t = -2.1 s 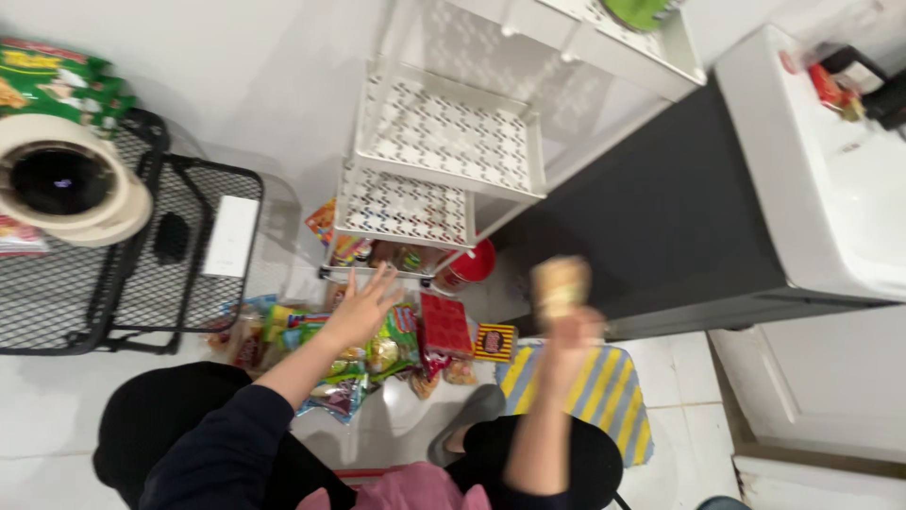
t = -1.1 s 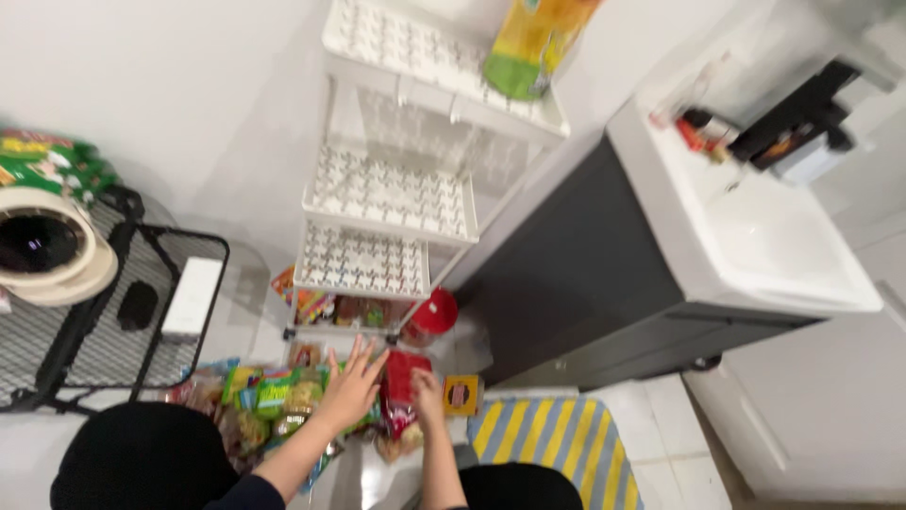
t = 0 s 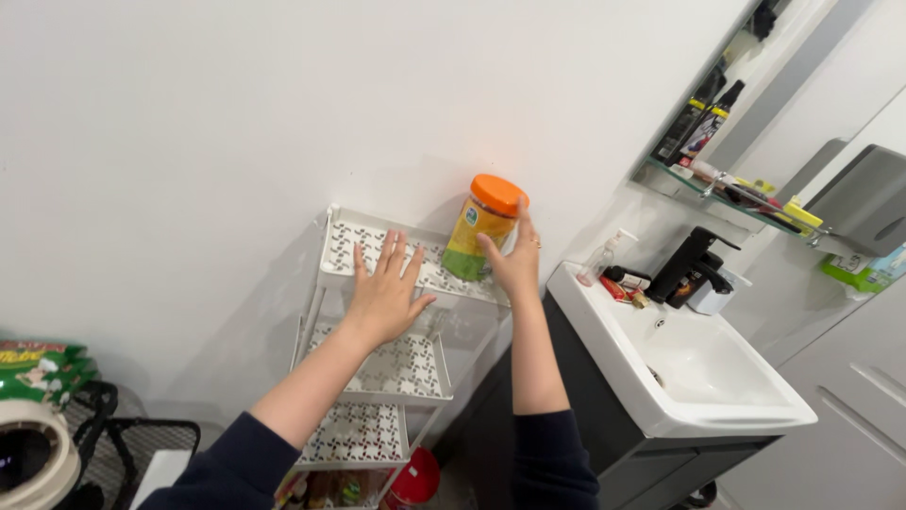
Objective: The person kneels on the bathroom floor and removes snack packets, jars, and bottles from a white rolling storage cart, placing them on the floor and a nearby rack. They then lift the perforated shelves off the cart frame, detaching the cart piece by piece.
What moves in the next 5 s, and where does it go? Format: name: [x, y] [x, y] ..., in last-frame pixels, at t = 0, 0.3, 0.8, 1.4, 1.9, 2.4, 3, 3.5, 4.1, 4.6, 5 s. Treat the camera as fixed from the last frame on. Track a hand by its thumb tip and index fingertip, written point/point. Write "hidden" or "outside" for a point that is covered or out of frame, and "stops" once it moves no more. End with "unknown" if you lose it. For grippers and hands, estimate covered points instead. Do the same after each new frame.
jar with orange lid: [481, 228] [485, 231] [495, 236] [521, 410] outside outside outside outside stops
sauce bottle with yellow cap: hidden hidden hidden hidden hidden hidden hidden hidden [320, 492] outside outside
left hand: [433, 296]/[418, 246] [429, 299]/[416, 252] [427, 300]/[416, 256] [512, 500]/[485, 379] outside outside outside outside outside outside outside
right hand: [478, 237]/[524, 196] [471, 226]/[521, 216] [477, 253]/[530, 248] [519, 461]/[583, 428] outside outside outside outside [303, 496]/[320, 464] outside/[296, 490] outside

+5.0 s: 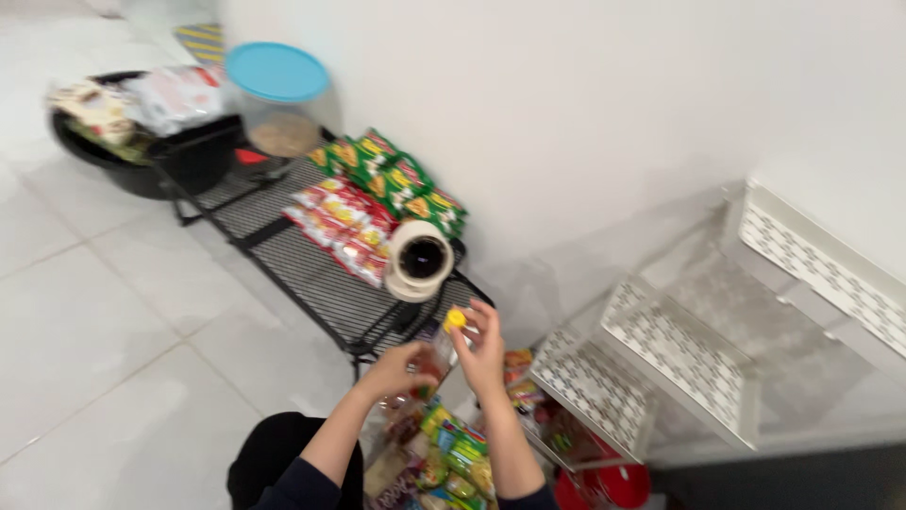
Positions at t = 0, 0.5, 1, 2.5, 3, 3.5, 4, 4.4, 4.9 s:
sauce bottle with yellow cap: [439, 351] [373, 288] [365, 306] stops
colorful orange snack packet: [520, 374] [520, 374] [520, 374] [538, 426] outside [635, 494] stops
left hand: [434, 385]/[433, 350] [372, 303]/[357, 271] [430, 338]/[440, 309] [505, 436]/[519, 416] [497, 439]/[515, 434] [503, 435]/[518, 416] [555, 379]/[557, 360] [552, 379]/[553, 353] [546, 386]/[542, 346]
right hand: [451, 330]/[473, 302] [362, 297]/[380, 274] [435, 366]/[437, 357] [562, 432]/[566, 433] outside [629, 496]/[637, 486] [657, 461]/[661, 455] [657, 457]/[658, 453] [642, 459]/[658, 462]

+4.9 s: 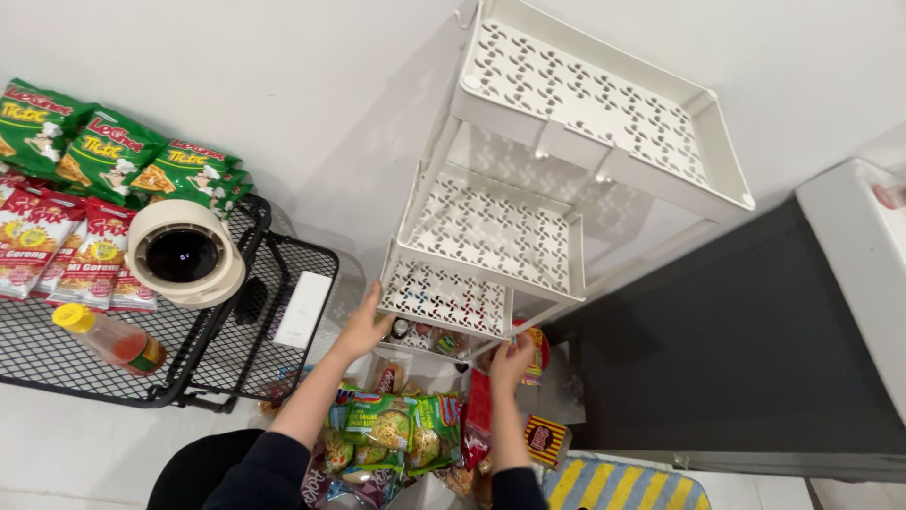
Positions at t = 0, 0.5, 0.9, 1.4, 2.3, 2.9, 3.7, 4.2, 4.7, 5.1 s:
clear zip bag of brown food: hidden [449, 338] [446, 365] [297, 367] [24, 308] [62, 320] stops
red ABC sauce pouch: hidden hidden hidden hidden hidden hidden [456, 336] [454, 359] [415, 377] [254, 346]
left hand: [393, 315]/[376, 275] [379, 364]/[373, 323] [387, 386]/[389, 341] [298, 403]/[298, 358] [46, 325]/outside [302, 358]/[290, 314] [395, 382]/[409, 350] [400, 399]/[407, 363] [379, 419]/[381, 349] [237, 402]/[237, 362]
right hand: [507, 335]/[521, 331] [452, 334]/[453, 320] [468, 357]/[467, 351] [305, 350]/[297, 344] [310, 343]/[310, 334] [441, 365]/[444, 353] [459, 321]/[465, 311] [477, 340]/[480, 338] [441, 369]/[439, 369] [270, 314]/[261, 313]

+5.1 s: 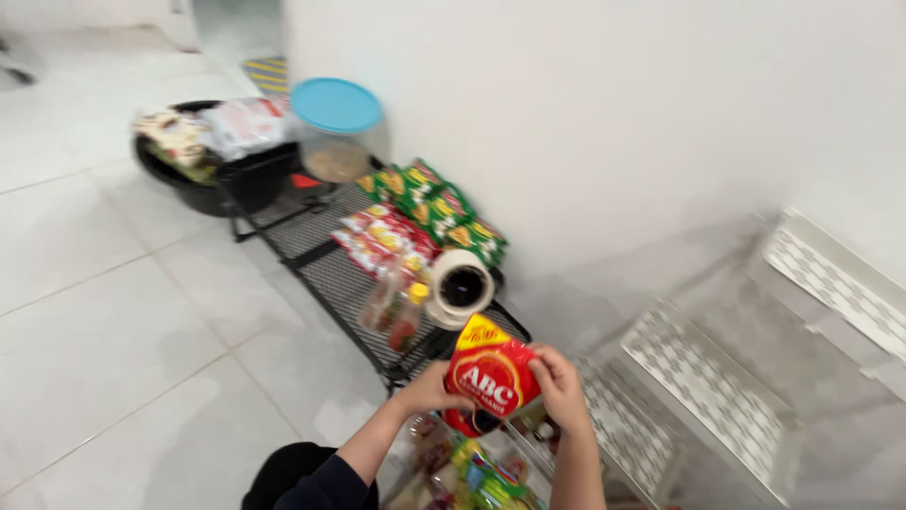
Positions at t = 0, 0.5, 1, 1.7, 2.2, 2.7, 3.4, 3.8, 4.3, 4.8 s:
red ABC sauce pouch: [487, 377] [351, 254] [360, 260] [364, 275] [371, 268] stops
red sauce bottle with red cap: hidden hidden hidden hidden hidden [594, 475] [594, 475] [596, 465] [599, 454] [591, 455]
left hand: [471, 409]/[478, 381] [334, 281]/[316, 269] [346, 269]/[329, 249] [349, 285]/[337, 291] [341, 309]/[304, 293] [456, 423]/[461, 424] [554, 471]/[570, 456] [588, 488]/[609, 464] [537, 479]/[547, 461] [528, 470]/[531, 452]
right hand: [530, 359]/[524, 355] [338, 315]/[355, 276] [314, 319]/[344, 283] [328, 319]/[359, 289] [480, 504]/[478, 484] outside outside outside [584, 451]/[613, 434] [587, 451]/[600, 444]

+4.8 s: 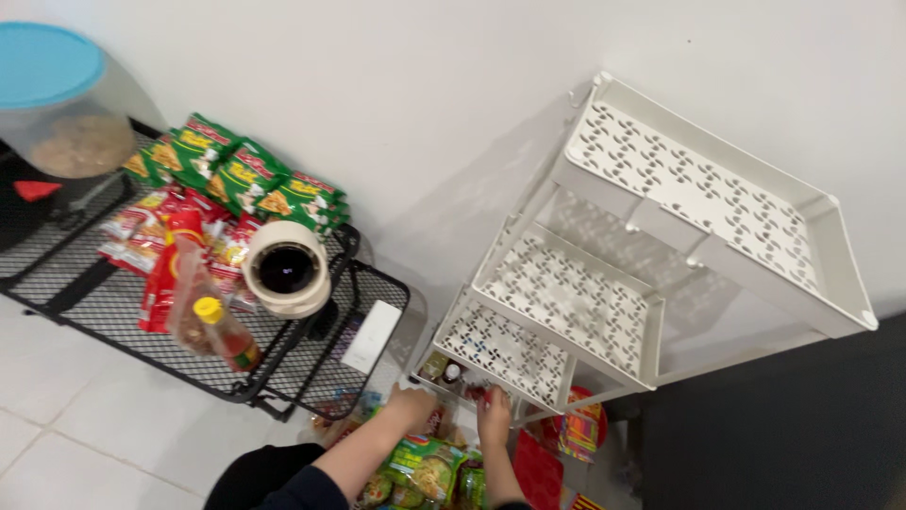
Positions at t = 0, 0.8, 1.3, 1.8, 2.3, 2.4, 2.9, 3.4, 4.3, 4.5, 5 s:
red sauce bottle with red cap: [478, 395] [246, 335] [242, 325] [239, 317] stops
brown sauce bottle with red cap: hidden hidden hidden hidden hidden hidden [492, 400] [462, 425] [126, 339] [132, 327] [142, 348]
left hand: [424, 431]/[426, 409] [244, 354]/[203, 359] [261, 373]/[233, 377] [372, 415]/[355, 386] [446, 454]/[445, 414] [448, 449]/[448, 411] [444, 457]/[445, 423] [429, 462]/[445, 414] [153, 351]/[103, 322] [154, 344]/[62, 324] [265, 356]/[267, 327]
right hand: [478, 390]/[489, 378] [244, 336]/[235, 318] [231, 329]/[204, 296] [421, 403]/[422, 397] [491, 361]/[502, 340] [491, 353]/[506, 336] [496, 417]/[497, 409] [488, 438]/[524, 403] [211, 468]/[205, 449] [303, 445]/[302, 429] [444, 447]/[440, 434]

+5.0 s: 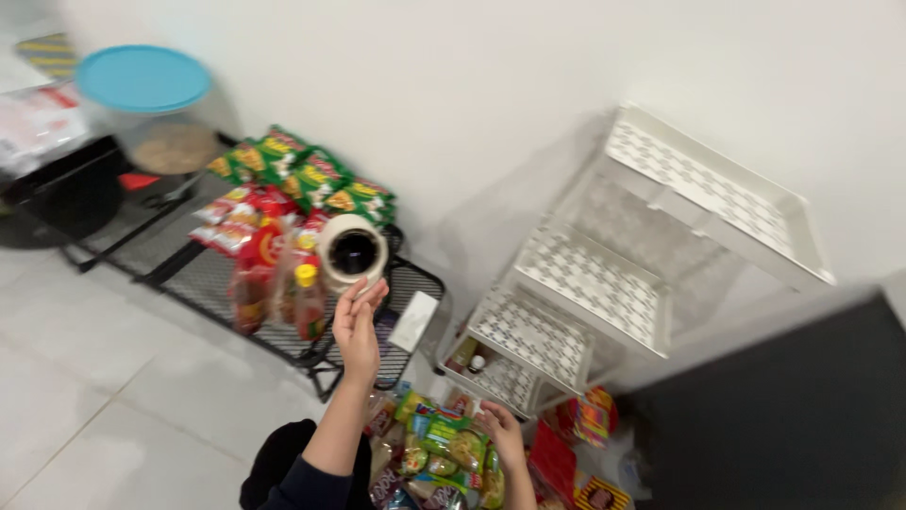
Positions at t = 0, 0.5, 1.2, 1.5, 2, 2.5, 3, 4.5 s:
left hand: [365, 299]/[364, 279] [459, 321]/[462, 312] [542, 459]/[548, 444] outside outside outside/[674, 495] [494, 421]/[495, 417] [470, 397]/[473, 367]
right hand: [484, 403]/[479, 395] [540, 422]/[535, 413] outside outside outside outside [521, 476]/[521, 468] [505, 397]/[526, 374]

